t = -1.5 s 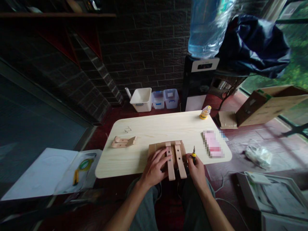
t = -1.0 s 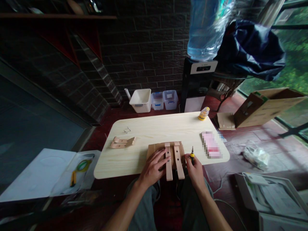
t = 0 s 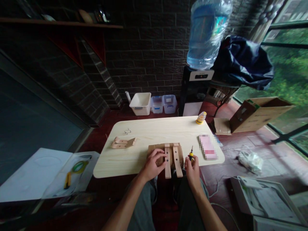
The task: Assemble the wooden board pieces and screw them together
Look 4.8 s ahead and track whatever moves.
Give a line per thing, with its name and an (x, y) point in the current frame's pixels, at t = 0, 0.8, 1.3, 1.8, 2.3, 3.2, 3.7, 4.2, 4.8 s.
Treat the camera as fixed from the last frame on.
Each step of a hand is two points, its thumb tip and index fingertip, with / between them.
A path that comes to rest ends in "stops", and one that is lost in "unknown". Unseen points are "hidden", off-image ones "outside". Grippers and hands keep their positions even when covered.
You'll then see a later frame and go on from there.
small yellow and black screwdriver: (192, 155) (178, 161) (172, 160) hidden hidden hidden (163, 163) hidden hidden
left hand: (165, 162)/(168, 157) (165, 166)/(167, 162) (164, 166)/(165, 164) stops
right hand: (188, 158)/(187, 158) (171, 163)/(171, 162) (168, 164)/(166, 163) (164, 163)/(162, 159) (161, 163)/(163, 158) (163, 165)/(165, 156) (162, 168)/(161, 159) unknown

